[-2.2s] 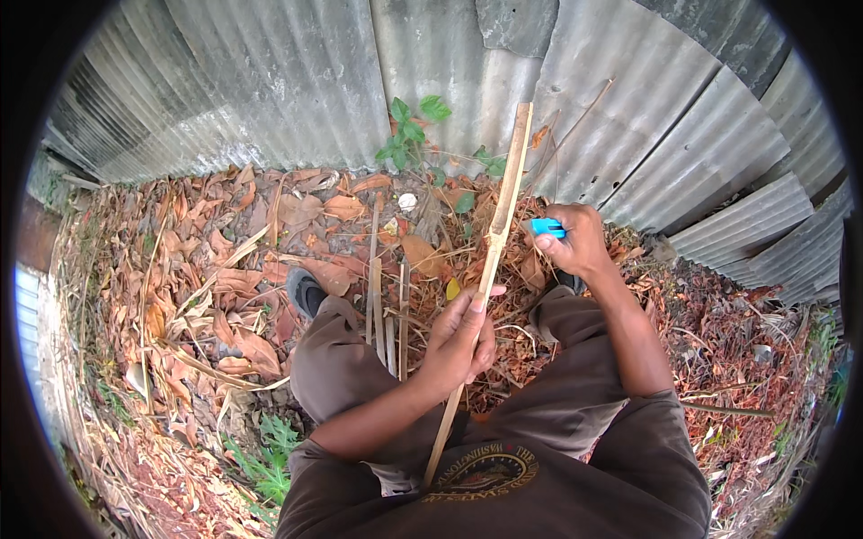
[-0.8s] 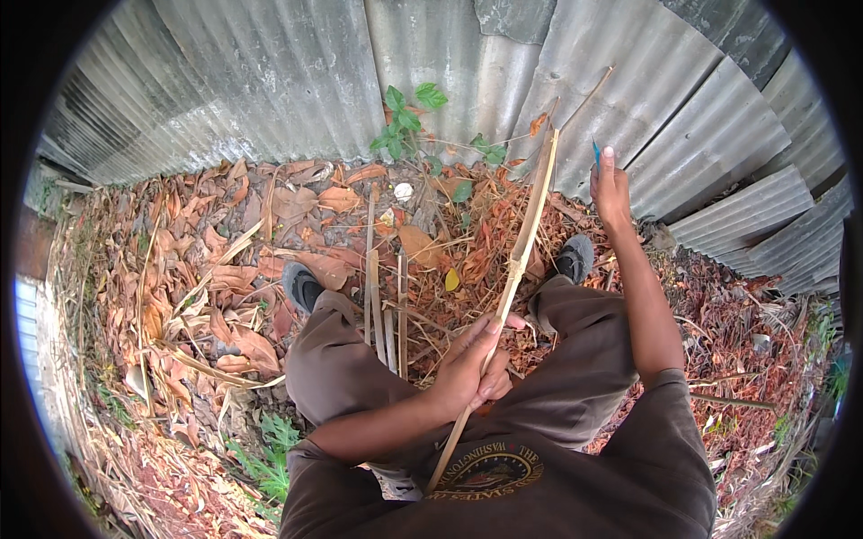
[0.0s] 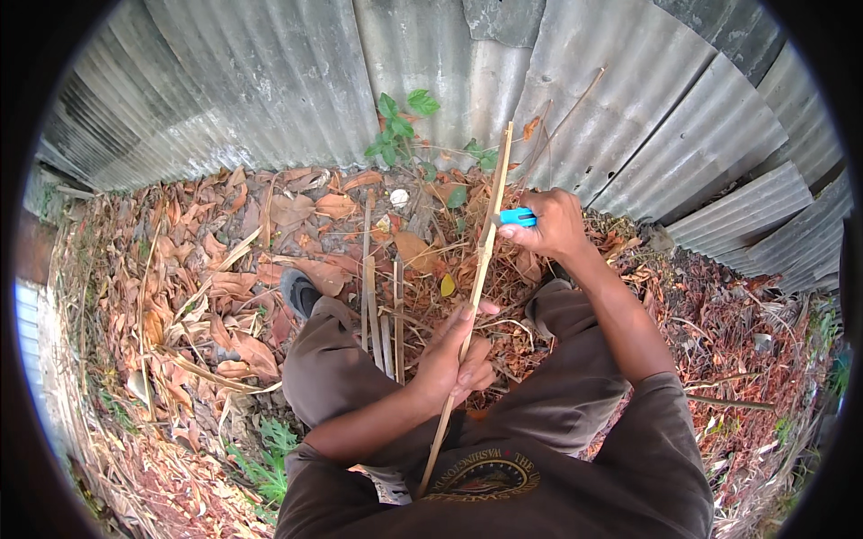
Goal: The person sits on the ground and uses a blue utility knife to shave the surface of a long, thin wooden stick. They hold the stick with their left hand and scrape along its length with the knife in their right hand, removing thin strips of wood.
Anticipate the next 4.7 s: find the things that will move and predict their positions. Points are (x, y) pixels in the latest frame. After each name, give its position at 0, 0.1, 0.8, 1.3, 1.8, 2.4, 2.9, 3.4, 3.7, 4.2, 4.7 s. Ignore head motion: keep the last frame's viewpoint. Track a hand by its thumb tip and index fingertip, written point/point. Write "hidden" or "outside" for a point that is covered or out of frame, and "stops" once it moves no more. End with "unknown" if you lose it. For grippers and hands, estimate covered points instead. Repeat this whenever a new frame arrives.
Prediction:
long split bamboo stick: (475, 303) (471, 305) (472, 304) (519, 339) (471, 291) (471, 302) (472, 305) (479, 315) (468, 295) (455, 287) (458, 288)
blue utility knife: (519, 217) (514, 217) (517, 210) (587, 147) (517, 237) (525, 193) (527, 184) (547, 163) (567, 168) (497, 231) (507, 220)
left hand: (462, 310)/(492, 308) (465, 309)/(494, 308) (463, 308)/(490, 308) (506, 351)/(535, 354) (467, 299)/(491, 292) (467, 312)/(491, 309) (467, 317)/(490, 313) (482, 332)/(506, 330) (469, 309)/(491, 305) (453, 302)/(473, 299) (469, 309)/(477, 297)
right hand: (493, 237)/(525, 226) (495, 219)/(529, 216) (491, 232)/(526, 216) (579, 144)/(585, 179) (500, 252)/(530, 240) (502, 200)/(528, 203) (500, 194)/(528, 204) (535, 151)/(557, 179) (548, 160)/(565, 192) (477, 248)/(517, 233) (486, 227)/(520, 219)

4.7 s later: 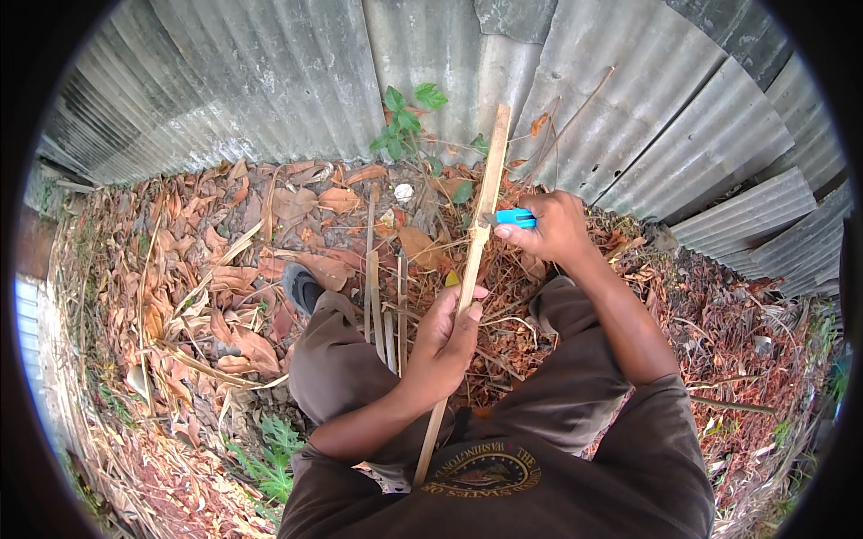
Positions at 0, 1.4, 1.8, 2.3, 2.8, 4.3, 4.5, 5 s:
long split bamboo stick: (468, 287) (502, 307) (487, 301) (471, 325) (457, 311) (451, 325) (448, 324) (454, 339)
blue utility knife: (516, 218) (570, 160) (591, 167) (532, 177) (504, 245) (487, 263) (495, 253) (504, 216)
left hand: (478, 309)/(487, 297) (504, 331)/(519, 330) (489, 324)/(507, 322) (480, 280)/(502, 283) (461, 264)/(473, 294) (477, 293)/(475, 300) (475, 296)/(472, 301) (486, 311)/(478, 317)
right hand: (496, 225)/(529, 218) (555, 150)/(574, 167) (584, 161)/(581, 186) (505, 184)/(512, 203) (484, 262)/(525, 248) (471, 282)/(507, 258) (474, 277)/(517, 255) (485, 233)/(527, 219)

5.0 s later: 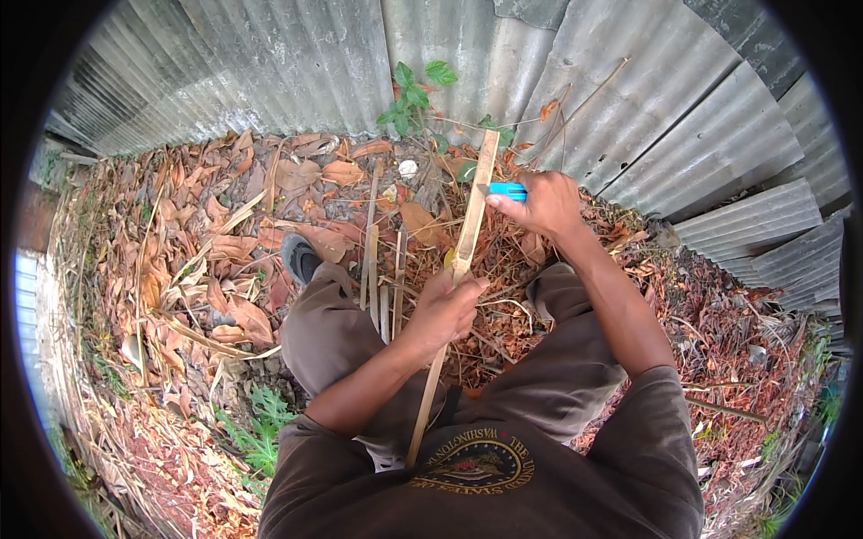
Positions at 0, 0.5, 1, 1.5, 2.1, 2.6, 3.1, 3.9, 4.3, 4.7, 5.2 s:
long split bamboo stick: (449, 311) (450, 316) (441, 309) (450, 316) (442, 313) (438, 310) (449, 315) (452, 324) (431, 311) (449, 315) (446, 332)
blue utility knife: (508, 193) (567, 165) (495, 226) (514, 179) (491, 246) (487, 243) (565, 148) (519, 187) (603, 168) (512, 212) (517, 168)
left hand: (483, 285)/(475, 290) (480, 288)/(476, 301) (470, 279)/(471, 280) (485, 296)/(470, 301) (476, 288)/(458, 299) (474, 289)/(458, 298) (486, 297)/(463, 308) (490, 301)/(471, 308) (471, 288)/(455, 308) (476, 286)/(470, 303) (494, 339)/(466, 344)
right hand: (488, 208)/(531, 199) (547, 161)/(570, 184) (473, 247)/(519, 226) (493, 194)/(531, 184) (474, 266)/(518, 245) (470, 262)/(515, 239) (538, 148)/(568, 175) (497, 198)/(536, 190) (590, 154)/(604, 187) (493, 221)/(529, 215) (526, 154)/(553, 169)

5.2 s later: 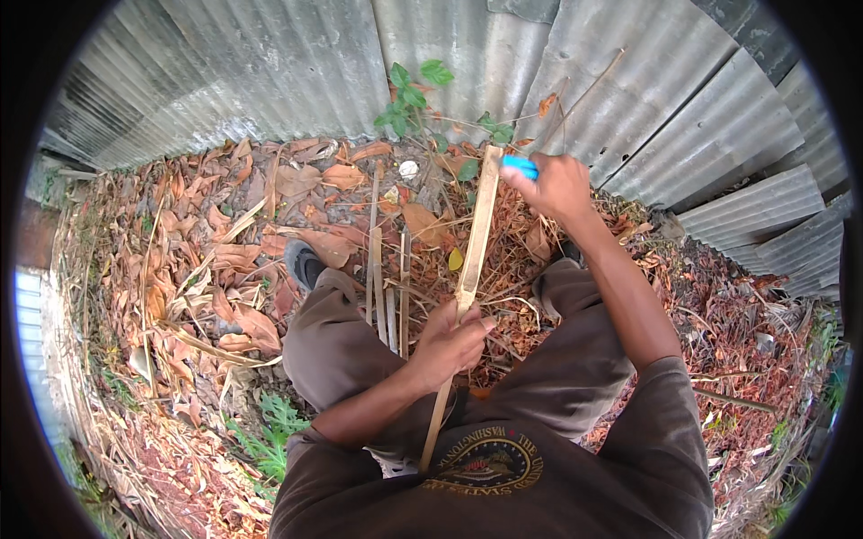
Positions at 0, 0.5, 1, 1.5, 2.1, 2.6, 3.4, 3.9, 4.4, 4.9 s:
long split bamboo stick: (454, 336) (462, 332) (472, 288) (453, 293) (468, 319) (442, 290) (447, 296) (474, 312) (450, 285) (461, 301)
blue utility knife: (520, 167) (559, 172) (526, 218) (511, 196) (563, 140) (491, 220) (508, 192) (596, 140) (497, 203) (522, 171)
left hand: (503, 342)/(475, 347) (472, 301)/(485, 321) (503, 255)/(500, 249) (473, 260)/(467, 258) (490, 289)/(490, 283) (462, 255)/(468, 256) (468, 265)/(455, 265) (492, 284)/(497, 284) (468, 247)/(480, 254) (489, 271)/(494, 271)
right hand: (529, 152)/(556, 166) (538, 171)/(558, 184) (504, 240)/(544, 227) (486, 219)/(525, 210) (542, 138)/(570, 164) (470, 234)/(513, 222) (483, 207)/(520, 205) (577, 126)/(593, 163) (476, 220)/(517, 211) (506, 168)/(545, 176)

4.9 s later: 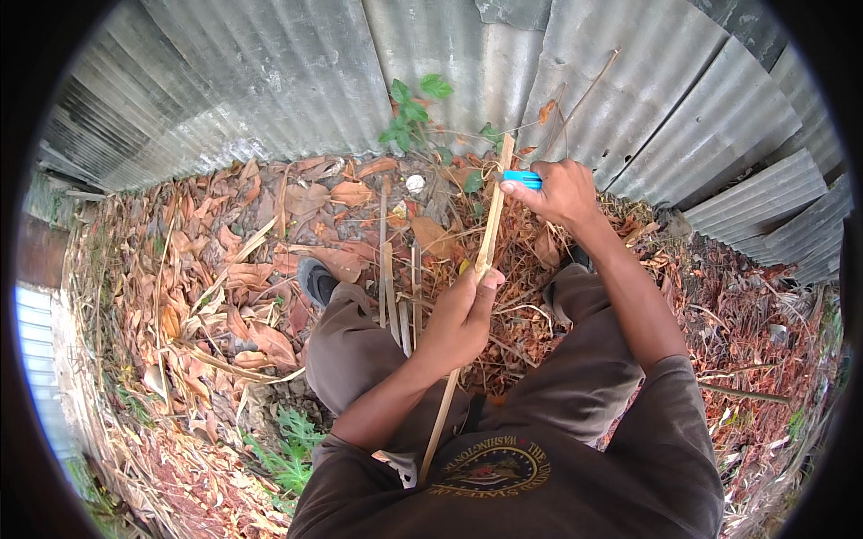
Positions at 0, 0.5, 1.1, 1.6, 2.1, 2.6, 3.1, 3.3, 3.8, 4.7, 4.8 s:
long split bamboo stick: (469, 311) (460, 300) (466, 310) (459, 309) (457, 301) (452, 311) (453, 307) (450, 299) (458, 303) (463, 298) (461, 295)
blue utility knife: (523, 179) (506, 232) (522, 170) (577, 158) (505, 202) (497, 209) (512, 214) (495, 229) (493, 221) (503, 231) (504, 218)
left hand: (495, 281)/(500, 280) (480, 271)/(492, 271) (482, 282)/(477, 278) (481, 279)/(482, 277) (477, 274)/(466, 269) (469, 285)/(463, 276) (465, 267)/(492, 281) (462, 263)/(486, 277) (468, 268)/(487, 284) (468, 256)/(487, 265) (467, 255)/(484, 266)
right hand: (506, 177)/(546, 182) (487, 243)/(527, 233) (497, 186)/(537, 184) (554, 153)/(582, 181) (488, 218)/(531, 205) (478, 218)/(521, 208) (487, 227)/(530, 222) (472, 250)/(516, 237) (472, 243)/(517, 233) (483, 241)/(523, 230) (486, 234)/(528, 225)

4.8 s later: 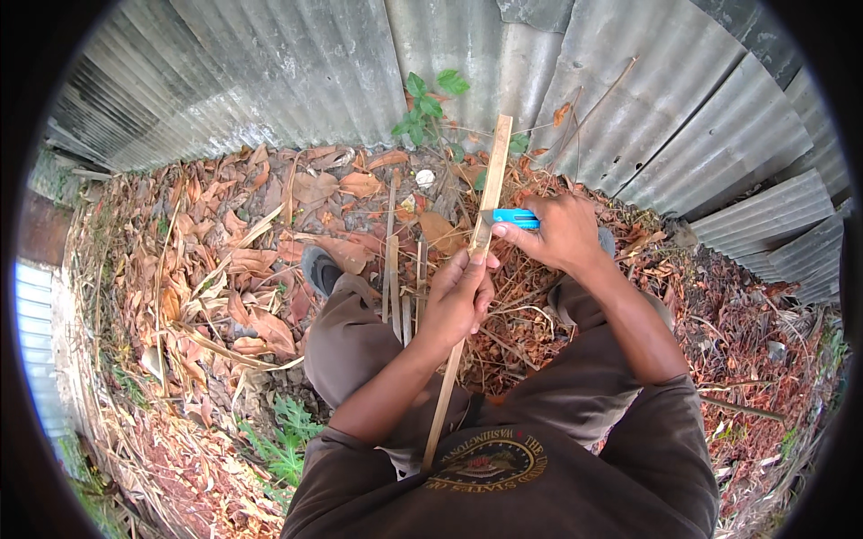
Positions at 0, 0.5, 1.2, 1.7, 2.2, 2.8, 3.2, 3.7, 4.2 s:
long split bamboo stick: (468, 292) (457, 284) (447, 280) (447, 282) (453, 290) (459, 297) (490, 321) (457, 292) (466, 307)
blue utility knife: (515, 218) (507, 225) (501, 202) (495, 219) (501, 226) (512, 209) (603, 124) (506, 223) (519, 196)
left hand: (476, 253)/(493, 264) (466, 246)/(482, 260) (453, 237)/(472, 251) (456, 240)/(472, 253) (469, 258)/(471, 266) (476, 266)/(477, 270) (510, 296)/(514, 307) (474, 254)/(482, 273) (481, 274)/(486, 286)
right hand: (497, 233)/(538, 226) (496, 235)/(521, 222) (498, 219)/(510, 208) (489, 227)/(508, 214) (484, 236)/(518, 223) (492, 221)/(527, 211) (592, 119)/(601, 154) (484, 238)/(524, 231) (498, 215)/(535, 217)

